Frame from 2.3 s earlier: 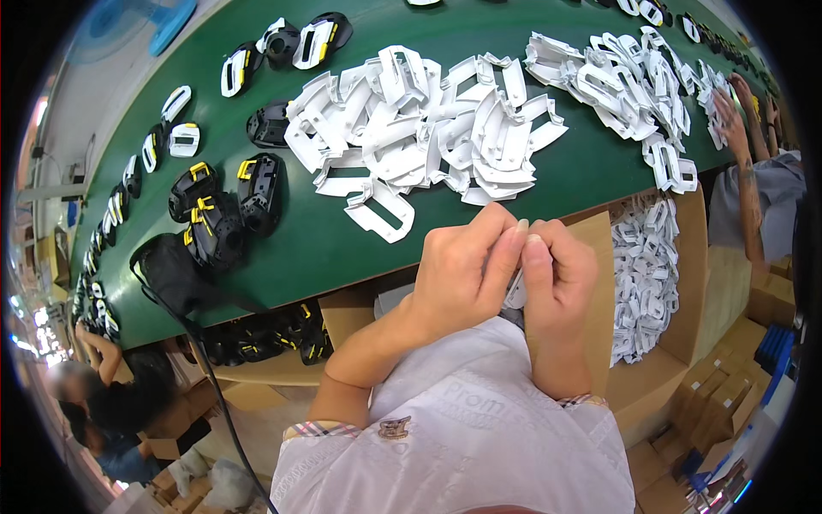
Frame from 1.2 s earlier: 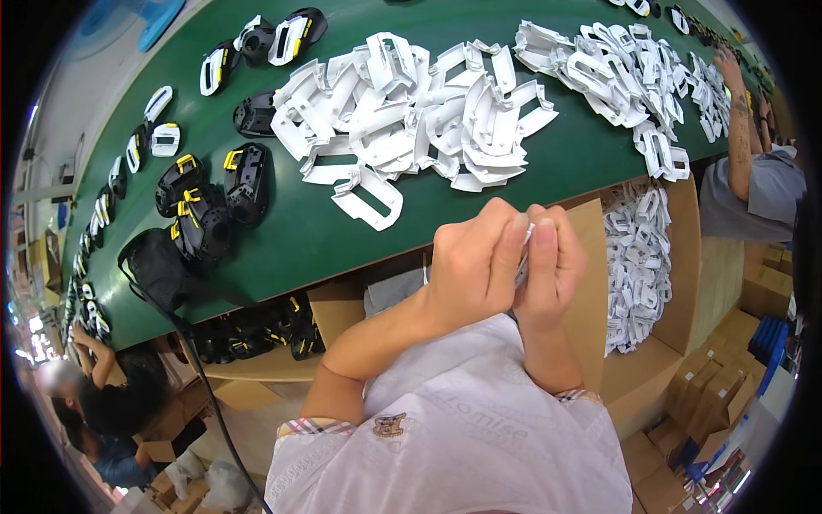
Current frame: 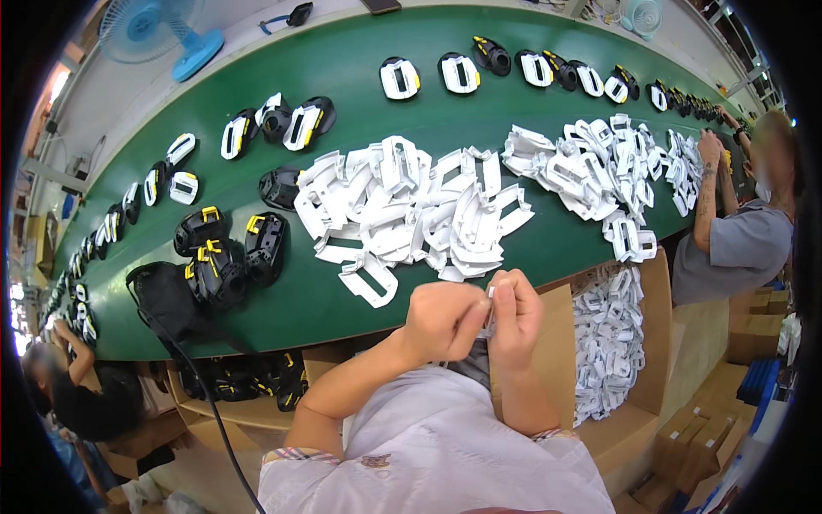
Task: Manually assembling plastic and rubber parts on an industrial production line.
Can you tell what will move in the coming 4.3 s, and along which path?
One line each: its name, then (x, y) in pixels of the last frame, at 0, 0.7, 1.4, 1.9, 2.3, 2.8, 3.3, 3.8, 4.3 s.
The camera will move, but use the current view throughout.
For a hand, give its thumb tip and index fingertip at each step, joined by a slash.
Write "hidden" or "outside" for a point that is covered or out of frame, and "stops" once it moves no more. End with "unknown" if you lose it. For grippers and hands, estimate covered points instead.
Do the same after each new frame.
white slotted plastic cover: (489, 315) (546, 221) (543, 215) (552, 213) (562, 212) (577, 211) (586, 245) (507, 273) (498, 271)
black housing with yellow lever: (492, 55) (492, 55) (486, 60) (501, 66) (490, 35) (448, 301) (442, 311) (462, 282) (459, 287)
left hand: (483, 294)/(481, 298) (483, 78)/(468, 68) (493, 63)/(470, 52) (506, 78)/(477, 44) (501, 53)/(477, 35) (446, 330)/(495, 238) (443, 269)/(474, 267) (477, 265)/(475, 258) (480, 272)/(474, 255)
right hand: (506, 285)/(497, 305) (547, 220)/(552, 215) (541, 212)/(550, 207) (553, 208)/(560, 203) (568, 205)/(570, 195) (583, 201)/(586, 191) (605, 253)/(609, 240) (518, 275)/(520, 251) (494, 269)/(503, 245)

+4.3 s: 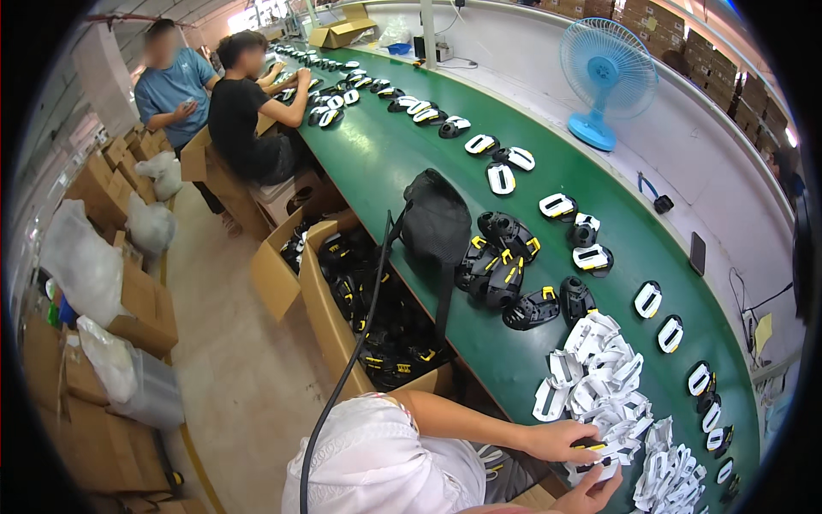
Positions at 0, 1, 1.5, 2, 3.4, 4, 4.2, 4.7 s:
white slotted plastic cover: (597, 466) (599, 449) (595, 464) (585, 471) (596, 445) (604, 464) (607, 462) (614, 435)
black housing with yellow lever: (584, 452) (591, 439) (589, 452) (584, 454) (577, 454) (595, 452) (601, 450) (606, 426)
left hand: (594, 458)/(594, 447) (599, 453)/(608, 435) (595, 470)/(600, 451) (600, 458)/(594, 454) (623, 433)/(616, 422) (603, 470)/(608, 450) (603, 470)/(606, 450) (616, 431)/(610, 420)
right hand: (602, 463)/(614, 458) (605, 455)/(621, 445) (608, 469)/(606, 455) (599, 476)/(599, 464) (624, 422)/(618, 404) (619, 470)/(612, 452) (623, 456)/(615, 443) (619, 434)/(612, 430)

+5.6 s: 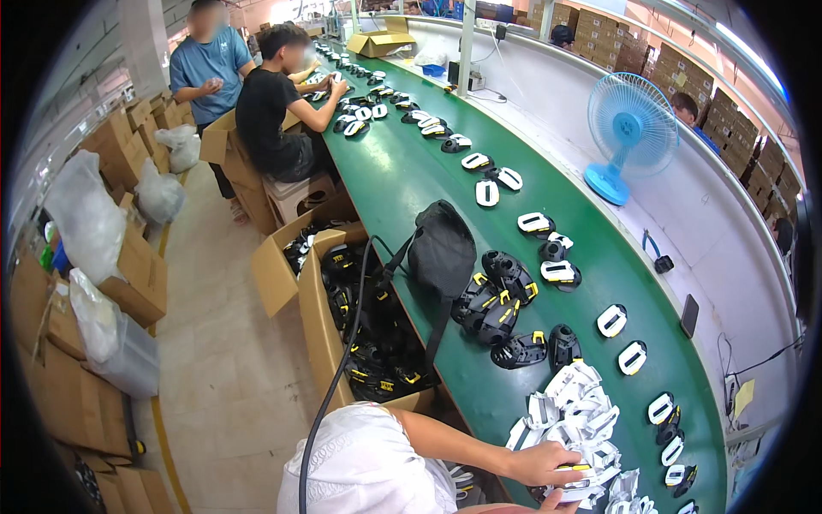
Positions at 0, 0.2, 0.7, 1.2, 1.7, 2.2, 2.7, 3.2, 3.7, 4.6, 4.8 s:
white slotted plastic cover: (577, 483) (574, 487) (569, 500) (566, 496) (562, 495) (559, 495) (563, 494) (555, 502) (547, 502) (534, 508) (536, 501)
black housing with yellow lever: (565, 472) (563, 474) (551, 489) (558, 477) (555, 478) (553, 480) (557, 480) (549, 489) (545, 492) stops
left hand: (579, 476)/(571, 472) (575, 482)/(573, 476) outside/(562, 493) (567, 490)/(565, 483) (567, 491)/(560, 481) (566, 494)/(559, 484) (569, 493)/(562, 484) (559, 505)/(560, 490) (567, 496)/(559, 492) (561, 496)/(538, 490) (561, 489)/(540, 489)
right hand: (586, 478)/(588, 468) (583, 481)/(587, 470) (568, 495)/(577, 480) (559, 502)/(574, 486) (553, 496)/(567, 477) (555, 488)/(567, 473) (561, 488)/(569, 478) (570, 479)/(575, 474) (562, 508)/(563, 507) (551, 507)/(540, 509) (549, 505)/(538, 507)

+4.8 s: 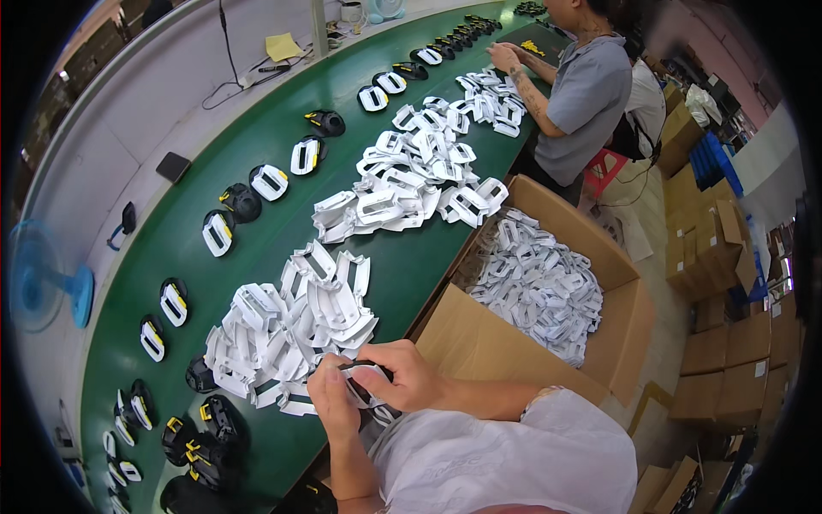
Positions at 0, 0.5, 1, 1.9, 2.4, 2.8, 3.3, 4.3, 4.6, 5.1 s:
white slotted plastic cover: (363, 384) (376, 355) (342, 357) (319, 358) (307, 359) (305, 360) (239, 359) (156, 349) (158, 286) (157, 316)
black housing with yellow lever: (356, 371) (356, 358) (328, 366) (326, 375) (323, 382) (319, 386) (320, 393) (161, 324) (163, 281) (160, 310)
left hand: (337, 365)/(353, 371) (375, 373)/(358, 344) (361, 353)/(363, 338) (343, 374)/(349, 341) (328, 372)/(343, 342) (328, 380)/(334, 357) (325, 387)/(334, 361) (185, 316)/(158, 312) (175, 284)/(154, 286) (288, 381)/(278, 373)
right hand: (362, 371)/(372, 373) (400, 311)/(397, 329) (386, 308)/(374, 319) (401, 379)/(386, 383) (403, 361)/(387, 316) (396, 371)/(376, 333) (396, 381)/(369, 349) (415, 350)/(396, 326) (426, 343)/(409, 319) (392, 318)/(383, 282)

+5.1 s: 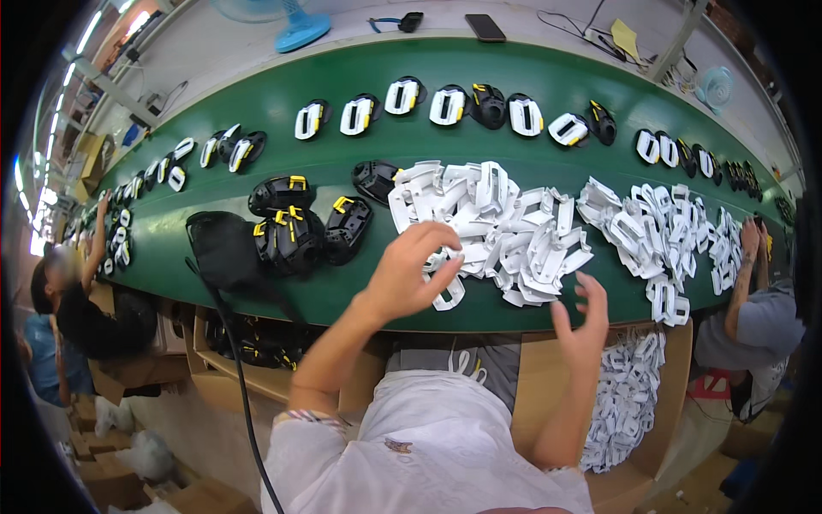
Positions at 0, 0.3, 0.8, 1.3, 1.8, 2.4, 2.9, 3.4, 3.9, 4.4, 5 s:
white slotted plastic cover: hidden hidden hidden hidden hidden (512, 286) (513, 287) (519, 290) (528, 311) (536, 331) (540, 325)
bunch of white plastic covers: (536, 270) (541, 272) (559, 260) (561, 237) (566, 227) (561, 235) stops
left hand: (457, 261)/(458, 247) (464, 305)/(465, 297) (475, 319)/(479, 312) (494, 303)/(496, 294) (495, 291)/(496, 284) (509, 269)/(504, 278) (515, 287)/(500, 302) (521, 296)/(511, 307) (512, 291)/(503, 309) (536, 310)/(531, 325) (540, 308)/(535, 322)
right hand: (561, 306)/(583, 278) (535, 291)/(558, 261) (573, 270)/(576, 254) (583, 233)/(585, 232) (588, 222)/(584, 224) (517, 290)/(517, 285) (523, 298)/(517, 306) (534, 300)/(527, 303) (530, 309)/(526, 316) (562, 322)/(545, 331) (555, 316)/(544, 327)

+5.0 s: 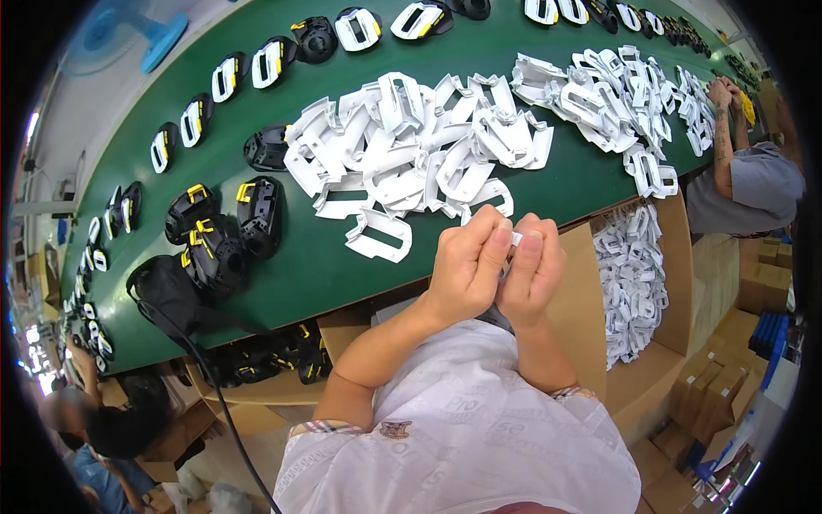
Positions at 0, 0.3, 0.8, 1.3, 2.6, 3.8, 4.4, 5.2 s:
white slotted plastic cover: (512, 248) (518, 257) (514, 250) (514, 246) (517, 253) (577, 193) (503, 213) (449, 171)
black housing with yellow lever: (313, 39) (313, 39) (313, 39) (313, 39) (313, 39) (328, 27) (465, 218) (490, 224)
left hand: (506, 230)/(506, 246) (506, 231)/(507, 247) (508, 233)/(507, 246) (506, 228)/(503, 243) (513, 239)/(512, 239) (358, 30)/(327, 12) (481, 203)/(487, 197) (432, 192)/(485, 186)

